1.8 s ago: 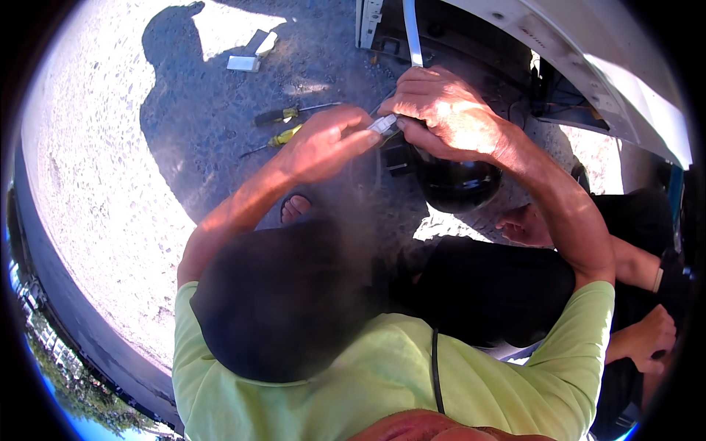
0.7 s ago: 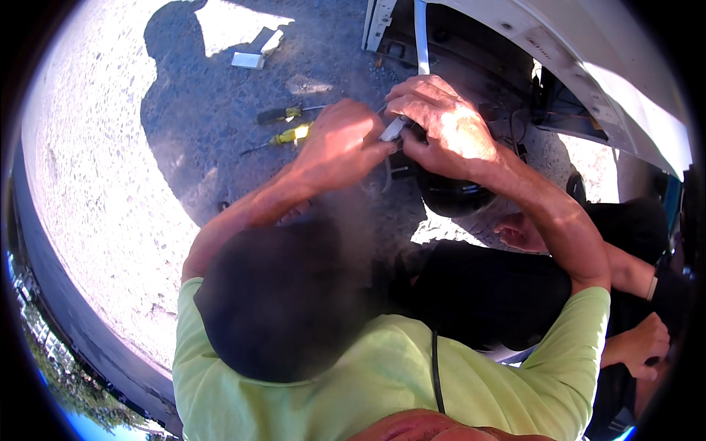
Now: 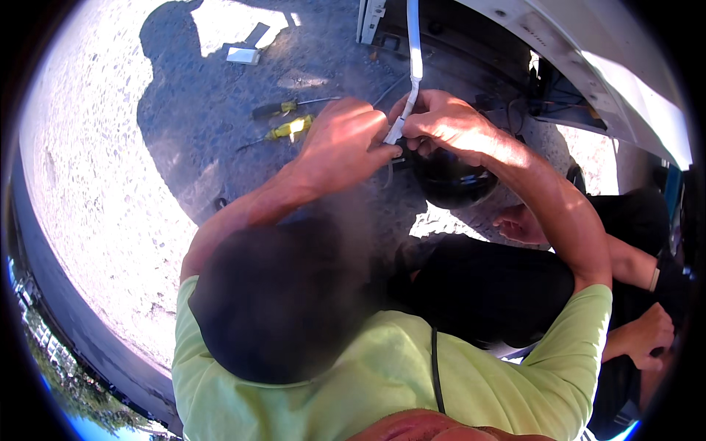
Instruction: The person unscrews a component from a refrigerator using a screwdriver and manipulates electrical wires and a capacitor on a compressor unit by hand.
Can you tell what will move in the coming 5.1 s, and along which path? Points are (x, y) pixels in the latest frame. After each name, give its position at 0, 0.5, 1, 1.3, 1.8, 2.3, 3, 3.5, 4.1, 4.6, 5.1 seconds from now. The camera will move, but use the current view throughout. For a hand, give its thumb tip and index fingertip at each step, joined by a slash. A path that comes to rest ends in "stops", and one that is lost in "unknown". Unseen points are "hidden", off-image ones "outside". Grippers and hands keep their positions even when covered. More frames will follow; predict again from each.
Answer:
white sleeved cable with plug: (416, 79) (410, 78) (409, 79) (409, 80) (408, 79) (401, 76) (406, 82) (400, 75) (403, 81) (394, 77) (398, 75)
wire harness with white connectors: (390, 163) (390, 165) (392, 166) (393, 166) (389, 171) (382, 169) (375, 166) (395, 166) (400, 168) (401, 166) (395, 172)
left hand: (389, 150)/(373, 138) (386, 152)/(367, 141) (389, 153)/(369, 140) (391, 152)/(372, 139) (393, 147)/(373, 135) (384, 148)/(373, 143) (364, 127)/(375, 102) (392, 120)/(403, 108) (386, 125)/(395, 115) (385, 125)/(389, 114) (393, 132)/(394, 126)
right hand: (404, 126)/(396, 122) (413, 131)/(404, 124) (405, 130)/(399, 122) (398, 130)/(399, 120) (395, 125)/(395, 118) (406, 132)/(400, 124) (392, 142)/(378, 133) (402, 139)/(398, 134) (403, 142)/(401, 135) (400, 145)/(401, 131) (402, 157)/(409, 149)

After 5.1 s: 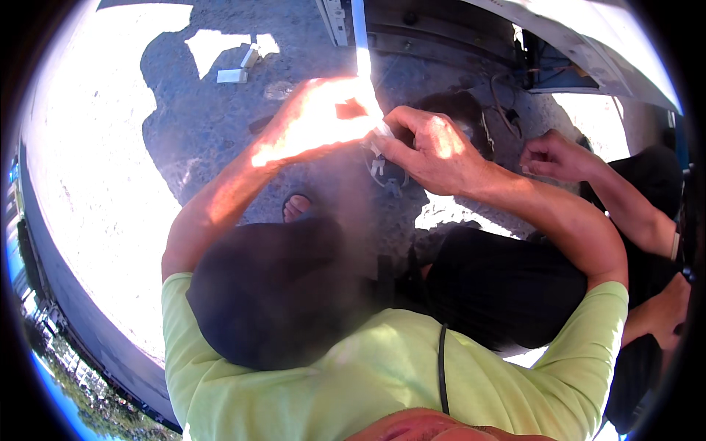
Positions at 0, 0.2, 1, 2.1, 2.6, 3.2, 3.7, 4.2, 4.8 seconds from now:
white sleeved cable with plug: (364, 68) (364, 69) (365, 72) (357, 51) (344, 35) (357, 83) (364, 80) (371, 77) (421, 56)
wire harness with white connectors: (377, 162) (380, 163) (396, 154) (393, 149) (396, 145) (383, 144) (378, 151) (380, 154) (414, 133)
black and yellow screwdriver: (269, 116) (269, 116) (269, 116) (269, 116) (269, 116) (269, 116) (269, 116) (278, 113) (281, 125)
yellow screwdriver: (265, 143) (265, 143) (265, 143) (265, 143) (265, 143) (265, 143) (288, 136) (264, 143) (264, 143)
left hand: (368, 124)/(369, 118) (369, 124)/(370, 118) (372, 127)/(375, 109) (368, 116)/(372, 99) (365, 114)/(349, 107) (285, 115)/(281, 99) (298, 139)/(293, 133) (285, 118)/(275, 112) (279, 123)/(270, 118)
right hand: (380, 146)/(391, 138) (383, 142)/(391, 138) (389, 130)/(381, 130) (380, 121)/(383, 131) (378, 117)/(385, 134) (381, 118)/(385, 136) (382, 127)/(379, 140) (385, 136)/(377, 124) (433, 129)/(432, 112)

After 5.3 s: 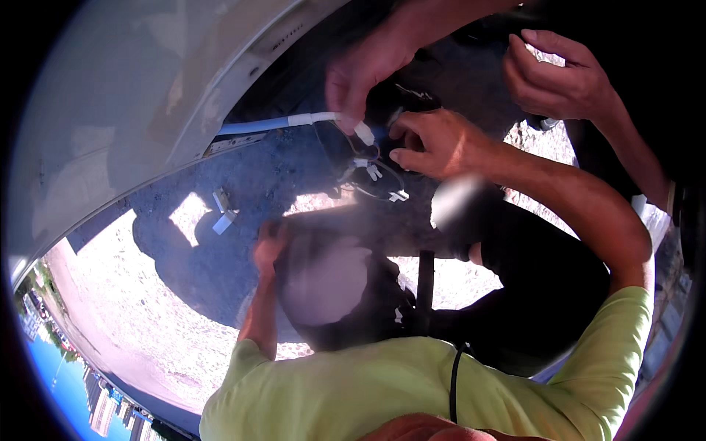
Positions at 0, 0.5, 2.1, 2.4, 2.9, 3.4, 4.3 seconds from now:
black and yellow screwdriver: (287, 248) (298, 262) (326, 240) (325, 241) (325, 239) stops
left hand: (283, 227)/(274, 226) (288, 229)/(277, 225) (333, 216)/(322, 207) stops
right hand: (399, 158)/(407, 146) (371, 273)/(372, 263) (376, 266)/(375, 258) (377, 265)/(377, 258) (378, 265)/(381, 257) stops

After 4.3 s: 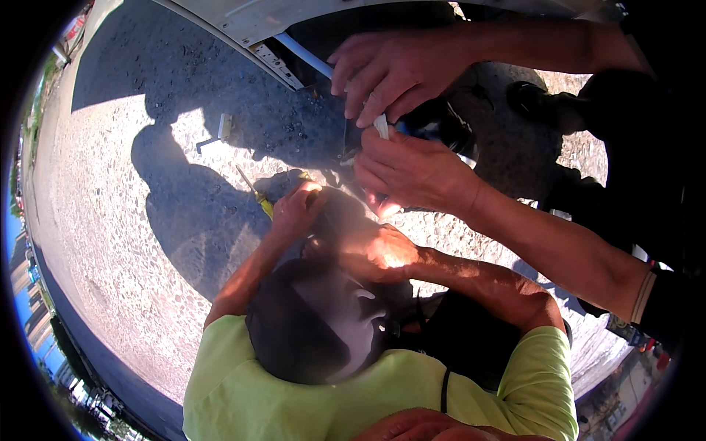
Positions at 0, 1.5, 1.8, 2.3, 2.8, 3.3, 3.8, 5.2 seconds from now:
right hand: (348, 266)/(357, 260) (344, 268)/(352, 261) (345, 268)/(351, 261) (344, 271)/(348, 264) (344, 271)/(348, 263) (346, 273)/(350, 263) (347, 275)/(349, 265) (350, 233)/(348, 215)

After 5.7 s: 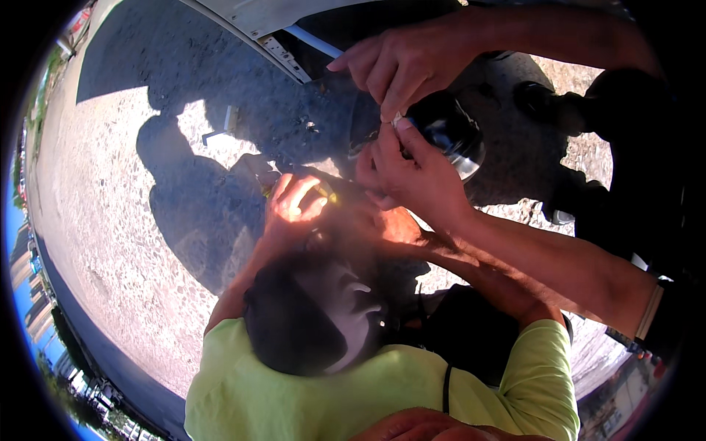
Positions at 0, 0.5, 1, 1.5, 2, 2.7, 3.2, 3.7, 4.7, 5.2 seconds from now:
wire harness with white connectors: hidden hidden hidden hidden hidden (364, 154) (364, 154) (364, 154) (355, 186) (344, 193)
black and yellow screwdriver: (325, 193) (298, 196) (304, 203) (307, 201) (305, 201) (311, 196) (298, 193) (308, 181) (287, 188) (285, 169)
left hand: (322, 200)/(317, 180) (299, 204)/(293, 192) (310, 211)/(303, 209) (312, 212)/(307, 205) (311, 211)/(299, 197) (312, 211)/(299, 196) (302, 205)/(296, 193) (303, 197)/(303, 168) (289, 196)/(281, 180) (337, 173)/(343, 167)
right hand: (402, 147)/(393, 142) (375, 183)/(384, 162) (414, 137)/(411, 133) (404, 141)/(403, 127) (387, 171)/(404, 145) (404, 177)/(409, 160) (416, 129)/(413, 121) (422, 121)/(399, 113) (376, 188)/(365, 179) (350, 250)/(335, 238)

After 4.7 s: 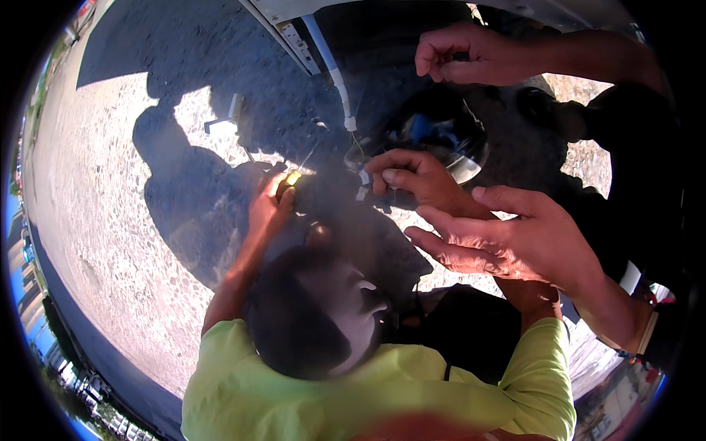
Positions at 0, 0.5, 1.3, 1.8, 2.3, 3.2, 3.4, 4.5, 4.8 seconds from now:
wire harness with white connectors: (364, 179) (352, 185) (363, 192) (330, 162) (320, 163) (322, 127) (323, 133) (320, 128) (316, 135)
black and yellow screwdriver: (292, 178) (293, 160) stops
left hand: (293, 186)/(286, 169) (346, 165)/(352, 159) (344, 167)/(346, 157) (319, 143)/(324, 138) (326, 145)/(337, 139) (308, 109)/(311, 103) (304, 112)/(311, 107) (311, 137)/(318, 144) (279, 143)/(282, 146)
right hand: (386, 182)/(374, 172) (356, 243)/(341, 230) (384, 129)/(376, 125) (399, 120)/(387, 118) (343, 178)/(331, 167) (377, 135)/(377, 131) (377, 134)/(374, 131) (378, 142)/(368, 131) (375, 146)/(365, 136)

